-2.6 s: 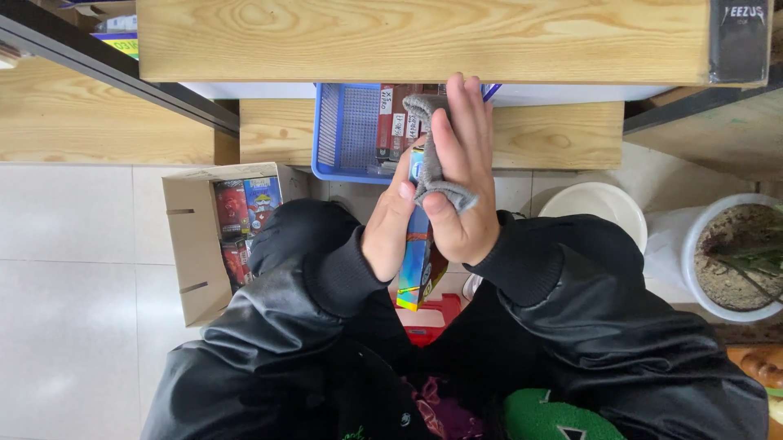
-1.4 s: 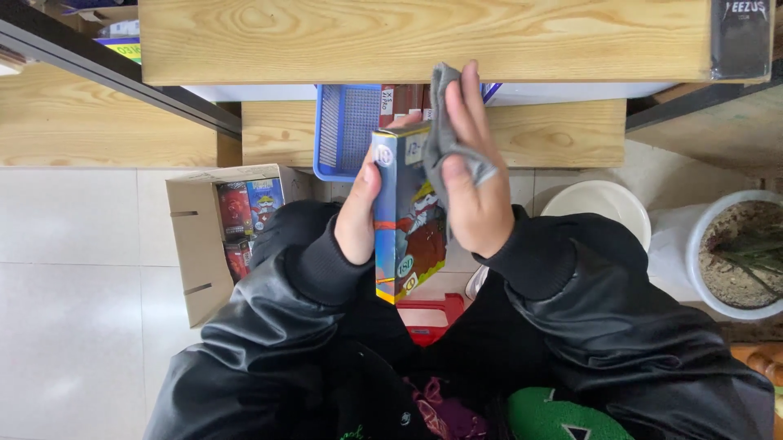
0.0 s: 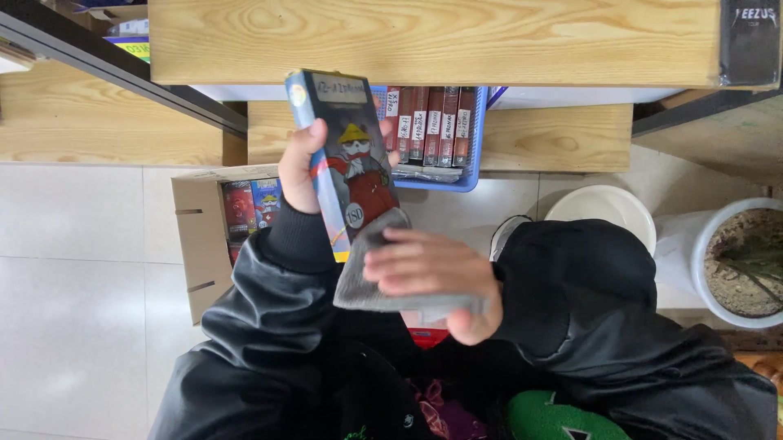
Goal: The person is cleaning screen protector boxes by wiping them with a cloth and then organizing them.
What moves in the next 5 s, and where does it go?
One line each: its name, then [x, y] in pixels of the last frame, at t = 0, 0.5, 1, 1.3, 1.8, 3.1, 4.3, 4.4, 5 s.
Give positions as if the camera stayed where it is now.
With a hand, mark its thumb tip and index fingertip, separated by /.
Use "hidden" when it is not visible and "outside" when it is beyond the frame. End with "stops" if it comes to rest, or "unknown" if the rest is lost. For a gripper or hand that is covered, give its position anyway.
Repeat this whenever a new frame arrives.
blue screen protector box: [346, 165] [421, 228] [345, 155] [401, 207] [308, 141] [401, 233] [408, 237] [404, 235] [364, 166]
gray cleaning cloth: [389, 271] [424, 163] [379, 229] [426, 152] [389, 213] [416, 190] [435, 168] [430, 174] [399, 276]
left hand: [323, 125]/[364, 100] [406, 184]/[411, 139] [267, 117]/[325, 65] [350, 163]/[404, 115] [219, 121]/[289, 63] [377, 144]/[380, 132] [395, 151]/[399, 148] [389, 147]/[394, 147] [324, 107]/[343, 114]
right hand: [463, 313]/[385, 282] [413, 228]/[398, 147] [361, 300]/[343, 240] [410, 199]/[423, 128] [398, 249]/[386, 192] [421, 253]/[416, 172] [444, 213]/[434, 142] [439, 233]/[425, 159] [430, 349]/[392, 269]

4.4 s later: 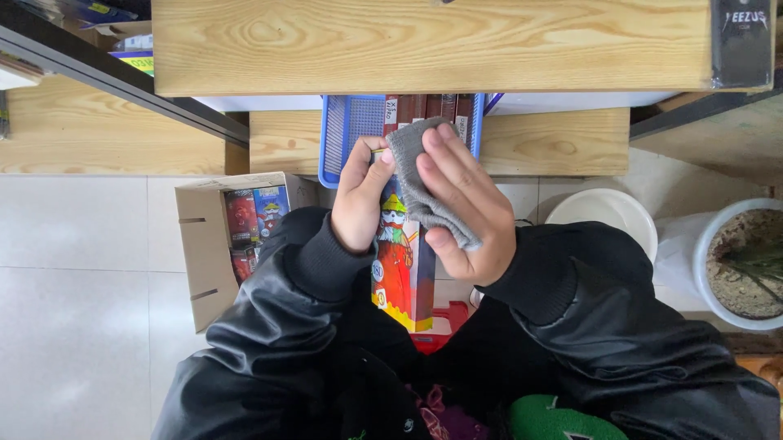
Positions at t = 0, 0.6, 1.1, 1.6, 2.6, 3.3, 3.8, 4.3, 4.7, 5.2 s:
blue screen protector box: [403, 240] [362, 172] [395, 215] [394, 219] [398, 189] [324, 158] [341, 166] [417, 217] [348, 171] [354, 128]
gray cleaning cloth: [425, 180] [395, 280] [419, 191] [420, 187] [475, 164] [419, 195] [421, 204] [450, 165] [416, 201] [472, 168]
left hand: [387, 153]/[392, 153] [322, 116]/[341, 122] [364, 151]/[358, 140] [376, 157]/[366, 145] [373, 152]/[340, 144] [253, 119]/[253, 121] [268, 122]/[271, 124] [387, 171]/[367, 166] [288, 120]/[290, 123] [316, 134]/[318, 92]
right hand: [435, 237]/[420, 165] [427, 351]/[389, 273] [429, 231]/[416, 171] [400, 238]/[412, 165] [519, 161]/[462, 109] [425, 215]/[408, 168] [424, 222]/[401, 180] [461, 199]/[447, 135] [417, 226]/[402, 171] [493, 175]/[472, 118]

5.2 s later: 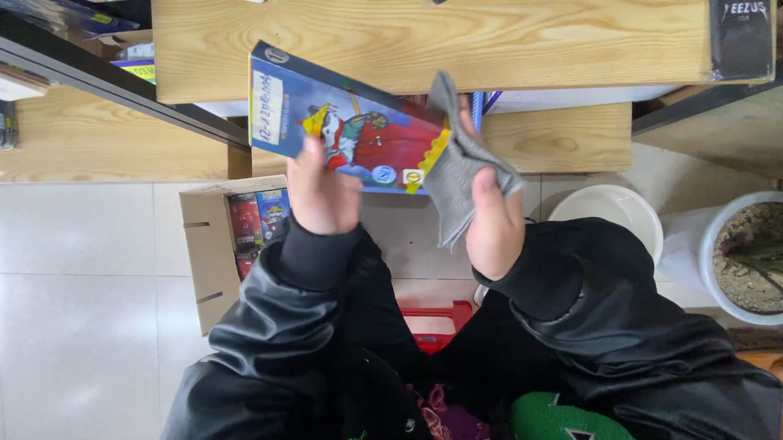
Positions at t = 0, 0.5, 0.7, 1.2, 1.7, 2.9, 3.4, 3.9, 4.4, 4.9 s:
blue screen protector box: [347, 128] [332, 143] [378, 160] [324, 143] [394, 175] [389, 166] [334, 135] [344, 141] [412, 171] [383, 150]
gray cleaning cloth: [462, 165] [455, 187] [503, 148] [453, 194] [492, 155] [492, 149] [438, 202] [416, 177] [426, 173] [388, 221]
left hand: [309, 136]/[311, 94] [402, 184]/[379, 141] [424, 185]/[402, 155] [389, 188]/[382, 155] [416, 184]/[403, 155] [421, 170]/[412, 155] [406, 176]/[374, 132] [354, 161]/[360, 105] [357, 182]/[393, 149] [320, 146]/[421, 143]
right hand: [483, 172]/[462, 116] [475, 183]/[460, 130] [536, 161]/[509, 94] [462, 171]/[444, 130] [558, 130]/[504, 93] [529, 128]/[490, 87] [453, 155]/[443, 136] [414, 219]/[412, 181] [389, 262]/[369, 200] [366, 305]/[340, 253]

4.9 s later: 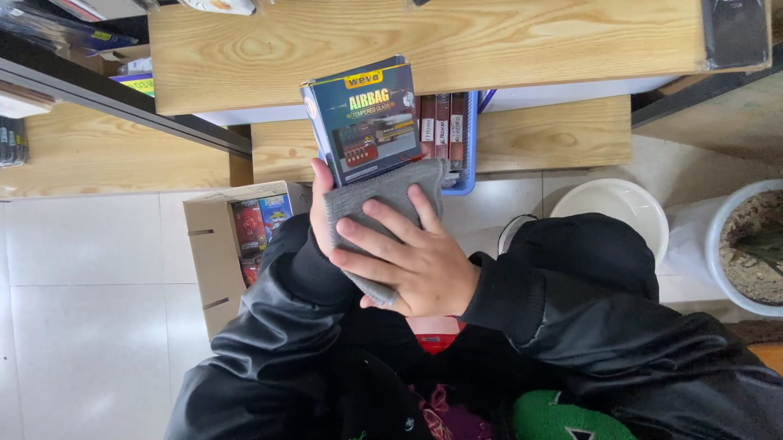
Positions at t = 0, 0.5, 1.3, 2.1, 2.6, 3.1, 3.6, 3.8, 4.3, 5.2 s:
blue screen protector box: [373, 153] [414, 211] [394, 171] [408, 210] [412, 207] [404, 196] [340, 148] [301, 130] [392, 183] [408, 179]
gray cleaning cloth: [379, 222] [452, 135] [409, 178] [433, 158] [442, 152] [439, 135] [389, 193] [376, 223] [416, 152] [409, 192]
left hand: [310, 151]/[411, 144] [396, 188]/[453, 197] [350, 167]/[399, 145] [379, 177]/[432, 178] [386, 177]/[440, 188] [367, 189]/[423, 164] [291, 152]/[360, 116] [243, 141]/[328, 94] [354, 173]/[413, 153] [386, 192]/[393, 154]
right hand: [360, 307]/[332, 256] [422, 201]/[416, 126] [383, 246]/[371, 175] [393, 234]/[384, 159] [408, 223]/[405, 142] [428, 179]/[431, 110] [375, 263]/[363, 191] [365, 291]/[346, 230] [403, 204]/[400, 134] [384, 257]/[371, 190]

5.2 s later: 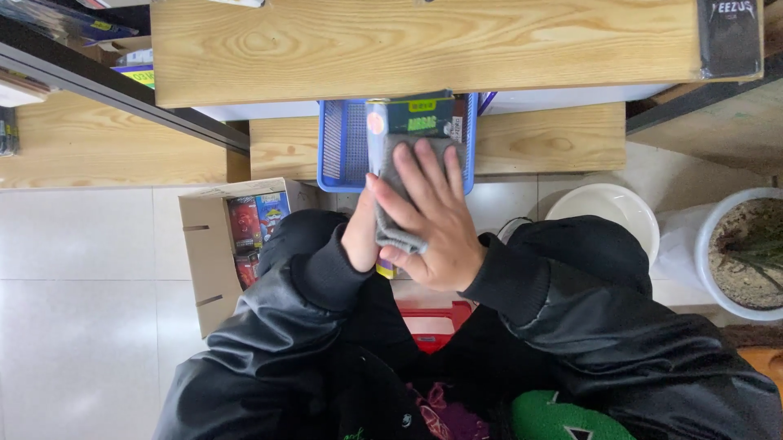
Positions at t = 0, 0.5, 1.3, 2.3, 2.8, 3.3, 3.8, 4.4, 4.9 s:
blue screen protector box: [410, 177] [422, 205] [424, 209] [420, 208] [412, 201] [411, 204] [325, 133] [332, 136] [383, 179]
gray cleaning cloth: [412, 189] [473, 151] [485, 145] [469, 149] [486, 129] [434, 144] [370, 225] [435, 177] [430, 153]
left hand: [388, 189]/[394, 152] [396, 210]/[445, 174] [409, 217]/[447, 181] [412, 214]/[441, 166] [381, 209]/[430, 181] [389, 184]/[425, 152] [295, 143]/[365, 110] [278, 135]/[346, 99] [359, 166]/[373, 135]
right hand: [386, 254]/[374, 187] [494, 162]/[472, 93] [488, 185]/[458, 130] [476, 200]/[461, 147] [479, 133]/[459, 104] [413, 218]/[403, 138] [360, 294]/[332, 240] [450, 170]/[423, 125] [430, 194]/[415, 131]

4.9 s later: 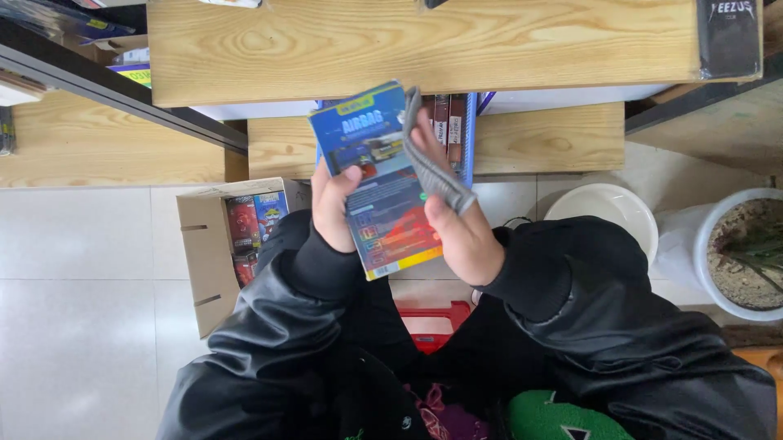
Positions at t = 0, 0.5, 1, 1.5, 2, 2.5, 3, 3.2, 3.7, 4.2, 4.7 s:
blue screen protector box: [382, 181] [287, 128] [308, 129] [344, 145] [282, 118] [304, 124] [354, 128] [365, 126] [396, 149] [411, 152] [400, 148]
gray cleaning cloth: [428, 156] [425, 206] [438, 187] [469, 168] [455, 161] [595, 44] [587, 55] stops
left hand: [358, 168]/[371, 136] [253, 143]/[272, 110] [365, 161]/[347, 122] [401, 171]/[380, 133] [338, 142]/[321, 125] [350, 146]/[335, 157] [383, 160]/[356, 130] [392, 161]/[378, 144] [417, 179]/[396, 151] [422, 183]/[403, 163] [414, 182]/[398, 176]
right hand: [428, 196]/[414, 132] [443, 216]/[406, 168] [448, 208]/[433, 147] [475, 183]/[472, 118] [497, 104]/[461, 109] [639, 17]/[605, 11] [663, 39]/[706, 39] [610, 150]/[583, 144] outside outside [528, 250]/[527, 232]

